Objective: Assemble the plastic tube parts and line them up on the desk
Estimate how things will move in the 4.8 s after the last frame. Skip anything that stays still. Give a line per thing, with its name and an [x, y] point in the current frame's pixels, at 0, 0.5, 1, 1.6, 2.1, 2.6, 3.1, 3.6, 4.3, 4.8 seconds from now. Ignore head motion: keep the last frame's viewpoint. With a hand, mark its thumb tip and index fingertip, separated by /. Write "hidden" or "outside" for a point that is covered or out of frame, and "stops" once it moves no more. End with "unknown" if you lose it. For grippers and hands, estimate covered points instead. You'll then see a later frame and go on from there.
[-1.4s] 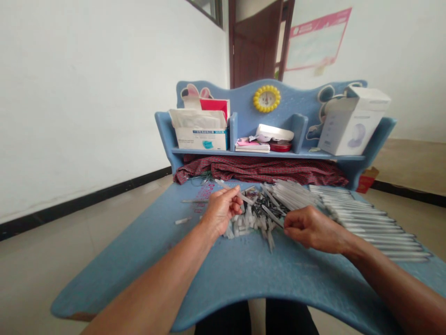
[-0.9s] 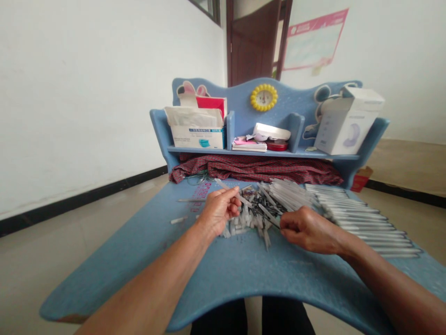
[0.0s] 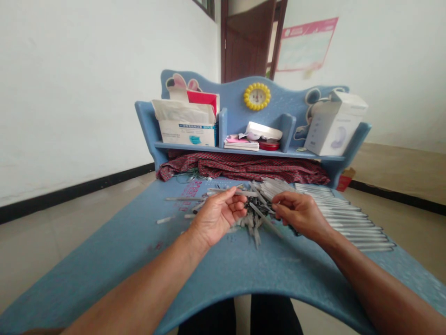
translucent pen barrel: [233, 192] [233, 191] [232, 191] [229, 188] [231, 189] [231, 190] [232, 191] [239, 196] [242, 199] [242, 200]
left hand: [236, 190]/[241, 194] [234, 189]/[239, 192] [234, 188]/[239, 192] [231, 187]/[236, 190] [233, 188]/[238, 190] [234, 188]/[240, 191] [236, 189]/[241, 192] [241, 195]/[246, 197] [246, 199]/[249, 201] [247, 200]/[250, 202]
right hand: [272, 209]/[271, 207] [269, 223]/[262, 220] [264, 224]/[264, 230] [280, 212]/[277, 212] [311, 233]/[306, 239] [305, 228]/[300, 233] [285, 215]/[284, 212] [273, 213]/[277, 209] [268, 214]/[272, 214] [268, 214]/[272, 215]

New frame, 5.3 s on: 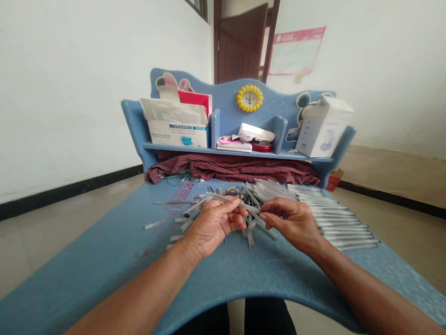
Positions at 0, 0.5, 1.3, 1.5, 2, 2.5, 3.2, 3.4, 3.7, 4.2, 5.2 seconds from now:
translucent pen barrel: [235, 203] [235, 203] [234, 201] [235, 202] [236, 202] [235, 201] [234, 198] [236, 198] [236, 195] [238, 203] [256, 195]
small black pen plug: hidden [282, 219] [261, 212] [259, 211] [261, 212] [260, 211] [265, 207] [267, 207] [265, 202] [265, 213] hidden
left hand: [240, 203]/[242, 205] [240, 203]/[241, 204] [238, 203]/[241, 203] [239, 202]/[240, 203] [238, 203]/[240, 203] [239, 203]/[241, 203] [247, 205]/[247, 200] [249, 206]/[248, 200] [245, 202]/[245, 197] [245, 205]/[246, 204] [231, 226]/[233, 231]
right hand: [260, 217]/[261, 218] [261, 217]/[258, 217] [259, 217]/[260, 218] [260, 215]/[263, 227] [260, 216]/[261, 221] [260, 211]/[262, 219] [265, 201]/[265, 216] [268, 201]/[267, 215] [268, 203]/[263, 213] [254, 219]/[256, 224] [275, 202]/[272, 210]

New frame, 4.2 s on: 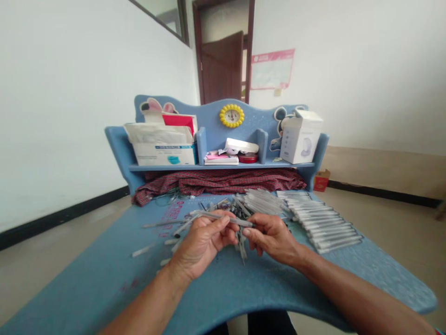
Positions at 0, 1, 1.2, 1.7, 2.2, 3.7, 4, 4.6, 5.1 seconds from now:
translucent pen barrel: [226, 219] [243, 208] [243, 209] [242, 210] [244, 215] [229, 223] [229, 224] [228, 216] [245, 210]
small black pen plug: [252, 225] hidden hidden hidden hidden hidden hidden hidden [272, 210]
translucent pen cap: hidden hidden hidden hidden [203, 223] [206, 216] [207, 218] [205, 209] [223, 211]
left hand: [232, 220]/[234, 219] [222, 243]/[224, 248] [212, 253]/[216, 259] [215, 254]/[214, 259] [202, 239]/[200, 242] [209, 211]/[207, 219] [211, 212]/[206, 221] [207, 204]/[205, 212] [222, 211]/[221, 211]
right hand: [242, 232]/[245, 237] [261, 213]/[260, 221] [260, 213]/[260, 220] [260, 214]/[260, 221] [260, 215]/[264, 228] [248, 234]/[251, 246] [248, 234]/[250, 245] [246, 226]/[245, 233] [250, 215]/[252, 210]

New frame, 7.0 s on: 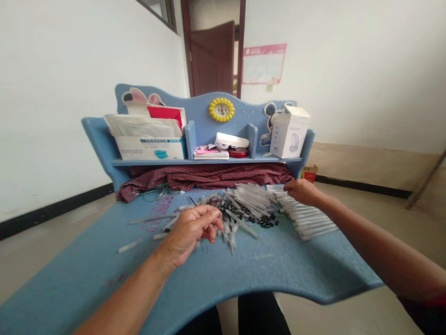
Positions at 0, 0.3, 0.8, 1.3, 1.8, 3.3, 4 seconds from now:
translucent pen barrel: [243, 224] [243, 224] [243, 222] [211, 213] [210, 214] [216, 219] [214, 218]
right hand: [290, 194]/[284, 193] [266, 225]/[265, 228] [254, 230]/[257, 234] [230, 220]/[239, 229] [254, 222]/[252, 220] [241, 223]/[240, 226] [249, 218]/[250, 221]

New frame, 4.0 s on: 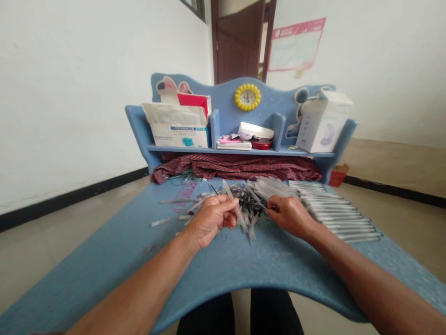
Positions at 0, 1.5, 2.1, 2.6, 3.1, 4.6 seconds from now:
translucent pen barrel: [235, 205] [199, 187] [230, 203] stops
thin pen refill: [261, 205] [247, 210] [250, 217] hidden hidden hidden
left hand: [241, 202]/[238, 211] [203, 181]/[202, 187] [236, 201]/[237, 207] [230, 197]/[235, 202] [234, 199]/[238, 204] [235, 200]/[236, 202]
right hand: [270, 210]/[270, 214] [263, 223]/[262, 227] [252, 220]/[256, 222] [256, 214]/[254, 212] [254, 217]/[252, 212] [254, 218]/[256, 212]

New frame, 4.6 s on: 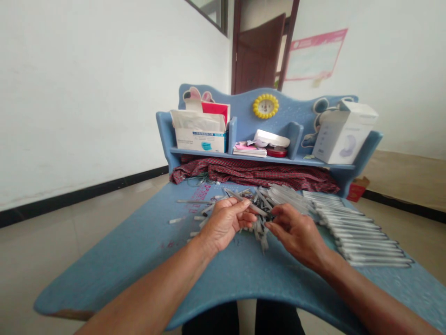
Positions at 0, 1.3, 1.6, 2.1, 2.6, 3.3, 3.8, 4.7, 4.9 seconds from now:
small black pen plug: [269, 217] [268, 221] [269, 223] [271, 214] [272, 211] [270, 215] [260, 216] [244, 227] [243, 228]
left hand: [250, 204]/[251, 207] [255, 205]/[254, 207] [255, 208]/[257, 207] [256, 202]/[260, 202] [256, 202]/[259, 200] [257, 205]/[260, 203] [250, 196]/[253, 198] [251, 198]/[256, 202] [253, 199]/[256, 204]
right hand: [268, 224]/[270, 219] [267, 220]/[270, 236] [271, 220]/[271, 236] [274, 213]/[273, 223] [275, 213]/[271, 221] [274, 214]/[273, 226] [293, 200]/[296, 208] [291, 210]/[294, 216] [289, 215]/[291, 220]

